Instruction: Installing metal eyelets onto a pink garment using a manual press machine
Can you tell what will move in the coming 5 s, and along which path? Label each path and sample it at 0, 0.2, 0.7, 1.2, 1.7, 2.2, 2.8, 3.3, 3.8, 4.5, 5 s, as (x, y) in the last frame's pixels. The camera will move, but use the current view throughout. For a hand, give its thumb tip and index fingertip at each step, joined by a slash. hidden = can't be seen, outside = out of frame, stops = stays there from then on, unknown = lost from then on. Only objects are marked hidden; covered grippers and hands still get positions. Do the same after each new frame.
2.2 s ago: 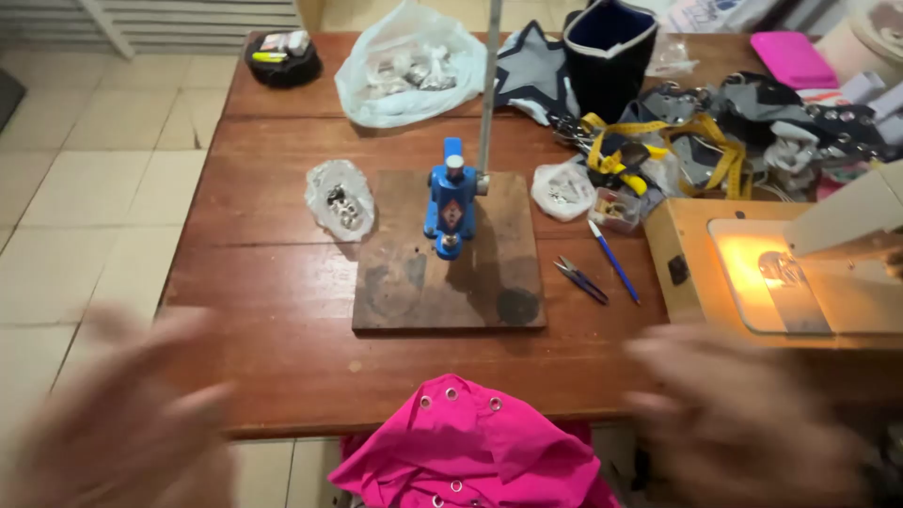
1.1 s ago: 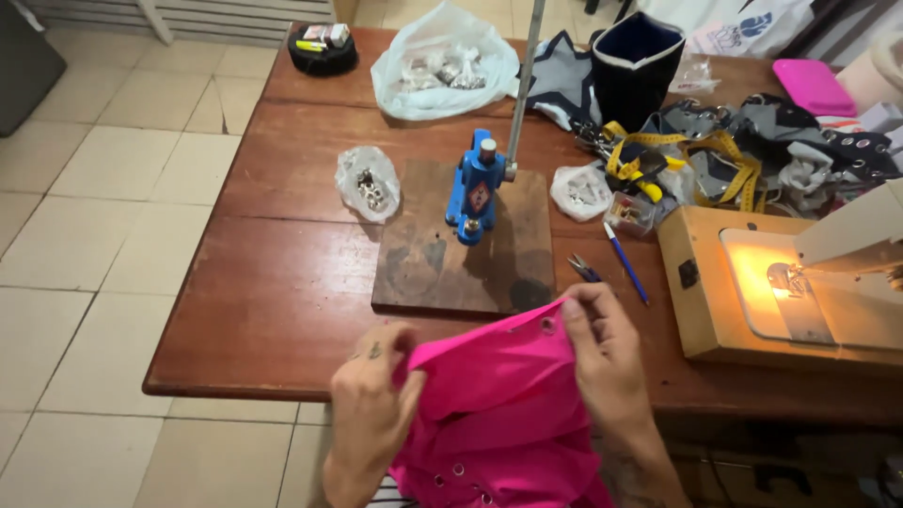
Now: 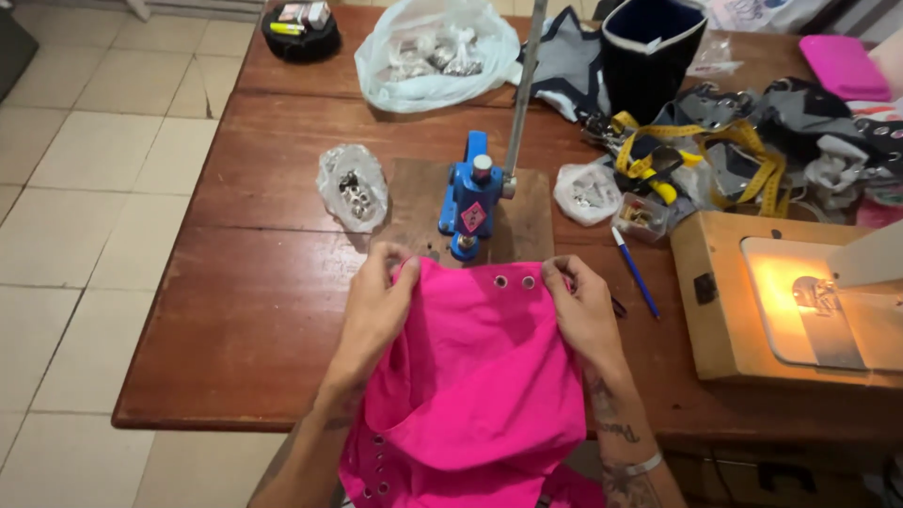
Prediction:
pink garment with eyelets: (473, 381) (473, 382) (469, 385) (470, 383) (469, 387) (468, 390) (449, 396) stops
dark blue thread snips: (618, 308) (618, 308) (618, 308) (618, 308) (605, 293) (596, 283) (481, 310) (479, 311) stops
left hand: (416, 260)/(410, 257) (454, 292)/(438, 292) (445, 286)/(446, 291) (455, 285)/(453, 284) (458, 292)/(440, 276) (455, 292)/(437, 277) (452, 290)/(437, 279) stops
right hand: (545, 267)/(539, 268) (546, 271)/(539, 269) (536, 275)/(534, 274) (534, 273)/(532, 274) (548, 272)/(553, 264) (602, 291)/(613, 283) (479, 325)/(486, 302) (475, 322)/(480, 306) (474, 321)/(480, 308) (473, 319)/(473, 307) (471, 322)/(473, 301)

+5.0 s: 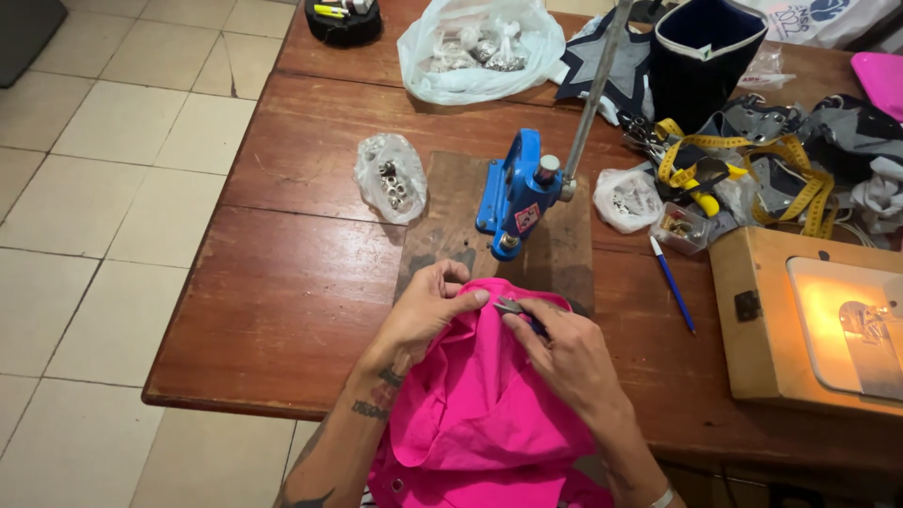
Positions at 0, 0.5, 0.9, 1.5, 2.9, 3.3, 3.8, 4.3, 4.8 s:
dark blue thread snips: (522, 313) (521, 313) (522, 313) (521, 314) (522, 314) (521, 314) (523, 313) (544, 318) (636, 304)
right hand: (509, 324)/(511, 302) (506, 319)/(508, 305) (509, 319)/(510, 308) (507, 321)/(509, 304) (514, 326)/(517, 308) (511, 322)/(518, 310) (513, 326)/(514, 306) (526, 329)/(532, 306) (621, 299)/(654, 272)

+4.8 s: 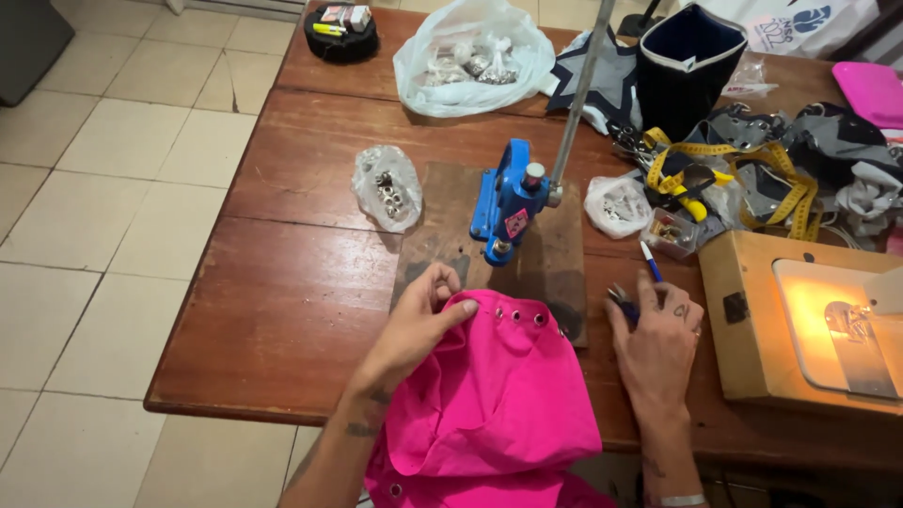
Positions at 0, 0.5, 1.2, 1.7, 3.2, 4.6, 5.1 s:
pink garment with eyelets: (487, 401) (465, 418) (460, 413) (477, 408) (488, 373) (481, 364) (478, 366)
left hand: (474, 308)/(458, 293) (469, 330)/(462, 311) (461, 333)/(466, 305) (462, 337)/(449, 327) (487, 227)/(466, 220) (496, 251)/(496, 229) (500, 254)/(499, 231)
right hand: (611, 302)/(641, 275) (411, 237)/(394, 222) (404, 239)/(402, 233) (509, 250)/(520, 247) (511, 233)/(515, 239) (503, 223)/(508, 232) (501, 221)/(504, 230)

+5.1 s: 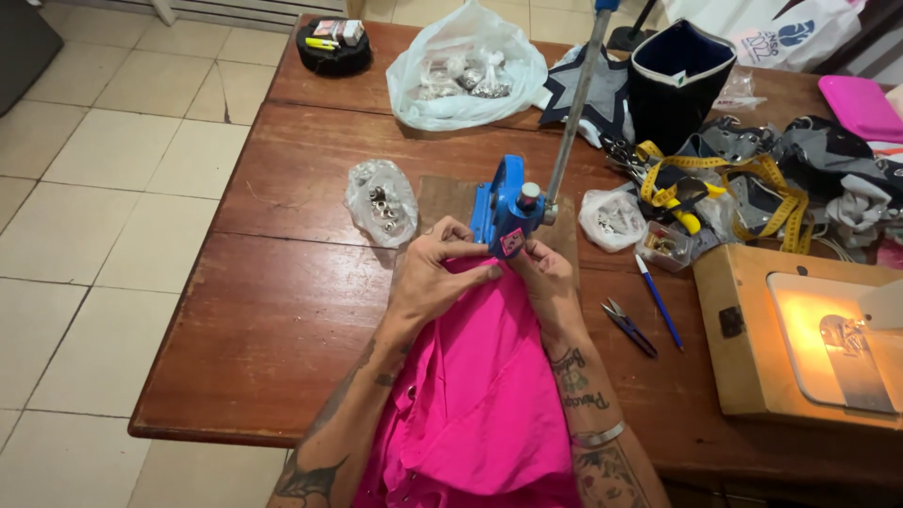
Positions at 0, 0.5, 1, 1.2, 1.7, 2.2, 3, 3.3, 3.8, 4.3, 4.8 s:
right hand: (498, 240)/(502, 249) (498, 242)/(501, 249) (500, 244)/(507, 250) (502, 245)/(507, 248) (506, 246)/(511, 250) (507, 253)/(512, 251) (604, 221)/(605, 215) (619, 208)/(624, 202) (586, 241)/(586, 231) (507, 266)/(505, 261) (498, 266)/(505, 261)

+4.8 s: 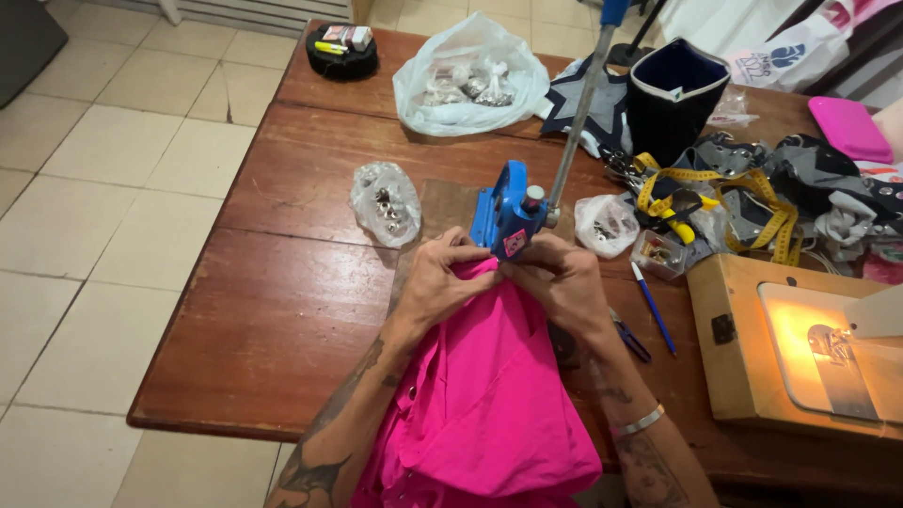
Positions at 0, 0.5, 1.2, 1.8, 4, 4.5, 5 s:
pink garment with eyelets: (483, 392) (483, 389) (479, 390) (482, 386) (457, 401) (480, 411) (487, 405)
metal lever of the blue press: (580, 113) (580, 113) (580, 113) (597, 111) (553, 317) (639, 202) (622, 178)
left hand: (498, 275)/(496, 257) (498, 275)/(496, 257) (482, 272)/(489, 237) outside/(666, 7) (519, 372)/(515, 400) outside/(677, 50) unknown
right hand: (498, 266)/(505, 261) (485, 270)/(496, 259) (483, 271)/(500, 267) (502, 265)/(522, 266) (497, 269)/(521, 267) (489, 276)/(501, 266) (491, 284)/(499, 270)

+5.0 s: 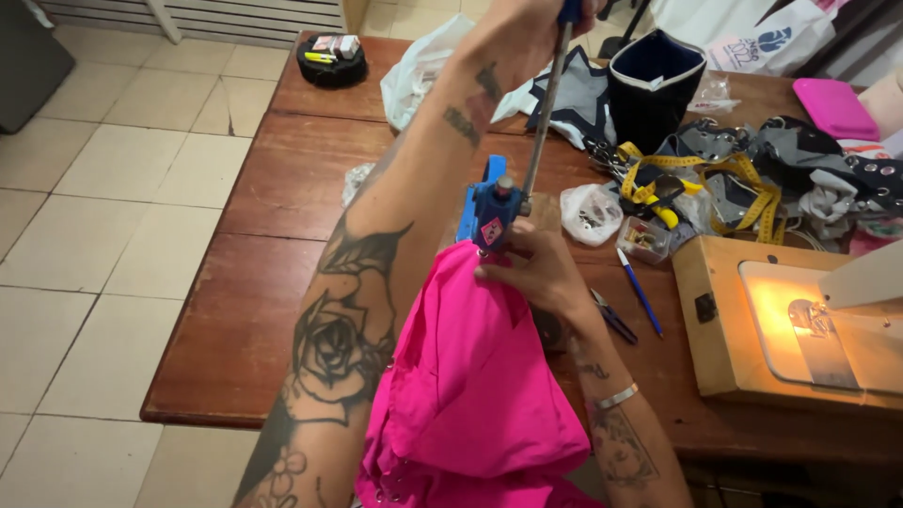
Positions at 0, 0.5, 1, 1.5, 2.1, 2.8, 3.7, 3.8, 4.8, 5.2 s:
pink garment with eyelets: (477, 384) (471, 380) (477, 379) (480, 436) (506, 456) (498, 422) (507, 433) (507, 433) (487, 432) (487, 430)
dark blue thread snips: (614, 319) (614, 319) (614, 319) (614, 319) (614, 319) (614, 319) (606, 306) (608, 308) (512, 350) (512, 349)
right hand: (476, 269)/(483, 256) (500, 251)/(505, 259) (504, 243)/(504, 244) (547, 324)/(546, 327) (581, 339)/(585, 352) (535, 322)/(545, 328) (612, 321)/(614, 312) (623, 316)/(622, 311) (508, 376)/(513, 354) (505, 374)/(510, 353)

